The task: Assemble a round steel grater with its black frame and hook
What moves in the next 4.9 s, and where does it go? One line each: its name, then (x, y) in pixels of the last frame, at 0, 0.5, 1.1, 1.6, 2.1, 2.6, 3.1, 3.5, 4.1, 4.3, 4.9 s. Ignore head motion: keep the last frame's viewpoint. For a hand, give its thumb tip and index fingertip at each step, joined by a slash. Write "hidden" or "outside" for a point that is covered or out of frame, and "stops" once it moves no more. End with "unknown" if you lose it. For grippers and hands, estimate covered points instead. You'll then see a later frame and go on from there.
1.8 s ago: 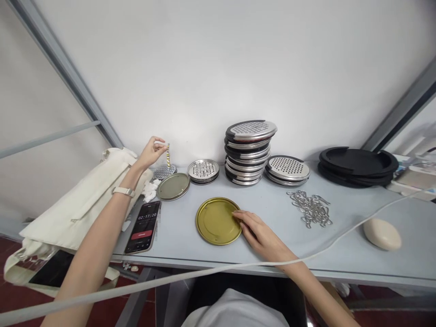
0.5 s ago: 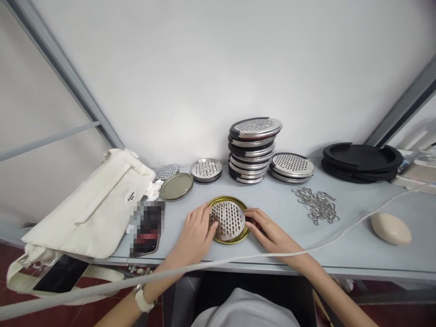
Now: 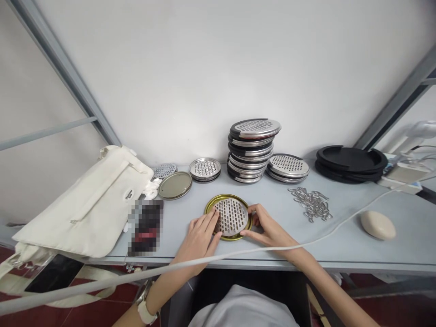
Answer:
left hand: (220, 234)/(221, 212) (220, 234)/(221, 212) (220, 234)/(220, 211) (219, 233)/(222, 218) (218, 233)/(221, 217) (214, 231)/(224, 219) (213, 231)/(222, 218) (212, 230)/(221, 216) (245, 242)/(248, 209) (240, 238)/(245, 209) (243, 232)/(243, 210)
right hand: (243, 229)/(247, 216) (244, 227)/(244, 211) (246, 222)/(241, 226) (247, 223)/(244, 220) (249, 226)/(239, 221) (249, 232)/(236, 226) (249, 234)/(235, 228) (252, 221)/(240, 214) (254, 219)/(243, 214) (254, 219)/(244, 214) (253, 218)/(246, 210)

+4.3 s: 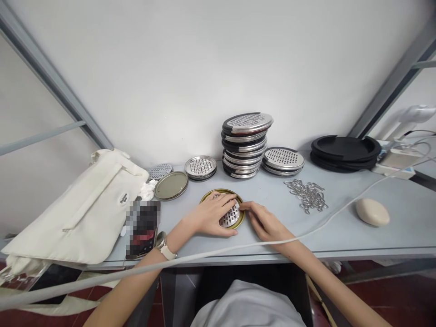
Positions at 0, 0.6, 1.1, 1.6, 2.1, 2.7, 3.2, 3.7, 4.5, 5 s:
gold round metal tray: (223, 212) (223, 212) (228, 219) stops
thin spiked steel grater disc: (224, 211) (225, 212) (230, 221) (231, 222) (230, 221) (228, 219) stops
left hand: (237, 235)/(241, 205) (240, 228)/(239, 206) (239, 257)/(245, 203) (239, 249)/(242, 206) (241, 250)/(243, 208) (237, 248)/(230, 202) (225, 244)/(221, 216) (225, 245)/(221, 217) (204, 173)/(203, 172) (207, 172)/(204, 171)
right hand: (250, 214)/(240, 210) (249, 214)/(241, 207) (250, 213)/(241, 205) (251, 214)/(241, 206) (250, 212)/(241, 206) (251, 217)/(237, 213) (249, 216)/(240, 214) (249, 217)/(234, 209) (250, 217)/(234, 215) (251, 217)/(231, 205)

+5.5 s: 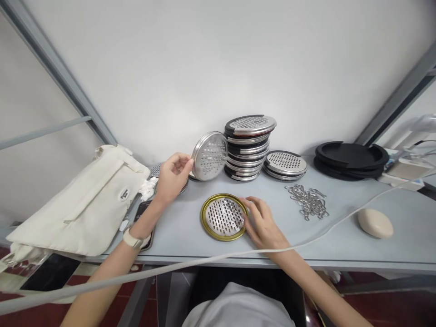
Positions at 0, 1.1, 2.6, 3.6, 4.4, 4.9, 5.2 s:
round perforated steel lid: (209, 155) (223, 214) (221, 217) (226, 216) stops
round black plastic frame: (352, 155) (352, 155) (352, 155) (352, 157) (347, 126) (187, 210) (183, 208)
left hand: (193, 164)/(194, 165) (205, 226)/(203, 232) (205, 242)/(220, 234) (204, 240)/(224, 230) (211, 242)/(227, 228) (183, 215)/(188, 220) (178, 209)/(180, 219)
right hand: (246, 216)/(239, 199) (240, 230)/(242, 207) (245, 236)/(235, 231) (308, 157)/(321, 150) (324, 141)/(328, 135) (202, 231)/(201, 225) (189, 234)/(186, 227)

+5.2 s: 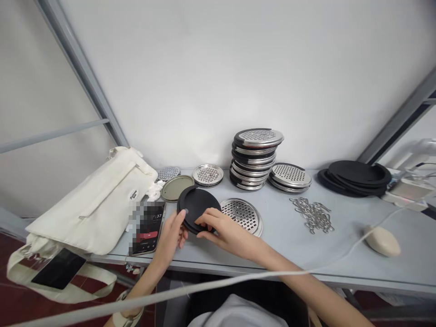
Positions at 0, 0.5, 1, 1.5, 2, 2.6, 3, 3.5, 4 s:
round perforated steel lid: (240, 219) (238, 220) (244, 216) (231, 225) (230, 226) (224, 226) (222, 225) (221, 219) hidden
round black plastic frame: (199, 210) (187, 219) (199, 218) (214, 225) (217, 228) (220, 228) (219, 227) (219, 223) (233, 207)
left hand: (187, 213)/(187, 223) (177, 211)/(174, 210) (187, 218)/(185, 215) (199, 224)/(197, 213) (198, 224)/(198, 212) (198, 224)/(199, 212) (198, 224)/(198, 212) (196, 222)/(199, 215) (209, 236)/(215, 223)
right hand: (199, 238)/(196, 230) (247, 209)/(255, 203) (260, 200)/(257, 195) (248, 217)/(244, 209) (247, 245)/(242, 216) (235, 252)/(243, 228) (231, 253)/(238, 226) (235, 239)/(236, 218) (252, 208)/(258, 225)

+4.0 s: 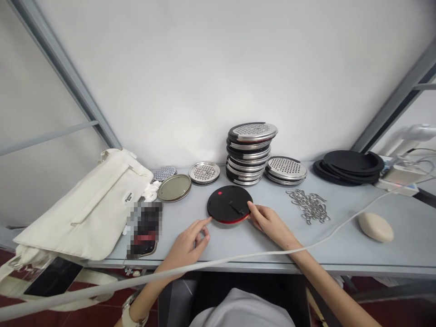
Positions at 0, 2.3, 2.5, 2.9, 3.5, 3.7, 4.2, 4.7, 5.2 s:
round black plastic frame: (230, 203) (223, 222) stops
small metal hook: hidden (308, 208) (255, 205) (222, 225) (223, 225) (223, 227) (220, 226) (225, 239) (231, 228)
left hand: (207, 234)/(212, 220) (223, 231)/(223, 212) (222, 231)/(223, 211) (216, 226)/(224, 220) (220, 227)/(219, 224) (219, 226)/(219, 224) (212, 220)/(213, 219) (223, 236)/(226, 239) (224, 235)/(226, 227)
right hand: (248, 203)/(256, 220) (310, 208)/(310, 202) (262, 208)/(259, 202) (227, 225)/(224, 221) (228, 227)/(222, 224) (227, 228)/(224, 230) (230, 230)/(231, 236) (226, 238)/(223, 240) (233, 227)/(235, 235)

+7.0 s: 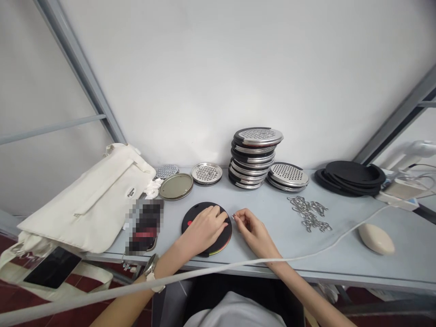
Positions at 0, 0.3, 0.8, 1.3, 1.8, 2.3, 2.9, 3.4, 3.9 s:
round black plastic frame: (206, 229) (211, 226) (213, 224) stops
small metal hook: (234, 216) (230, 209) (228, 203) (228, 203) (228, 205) (234, 206) (233, 206) (231, 206) (237, 207)
left hand: (226, 222)/(227, 222) (229, 216)/(227, 214) (234, 212)/(233, 198) (228, 212)/(226, 206) (228, 212)/(225, 207) (229, 212)/(233, 208) stops
right hand: (235, 217)/(235, 220) (232, 211)/(228, 211) (233, 203)/(227, 205) (232, 205)/(226, 206) (232, 208)/(227, 208) (232, 207)/(237, 212) (232, 209)/(238, 218) (233, 206)/(239, 218) (238, 209)/(238, 212)

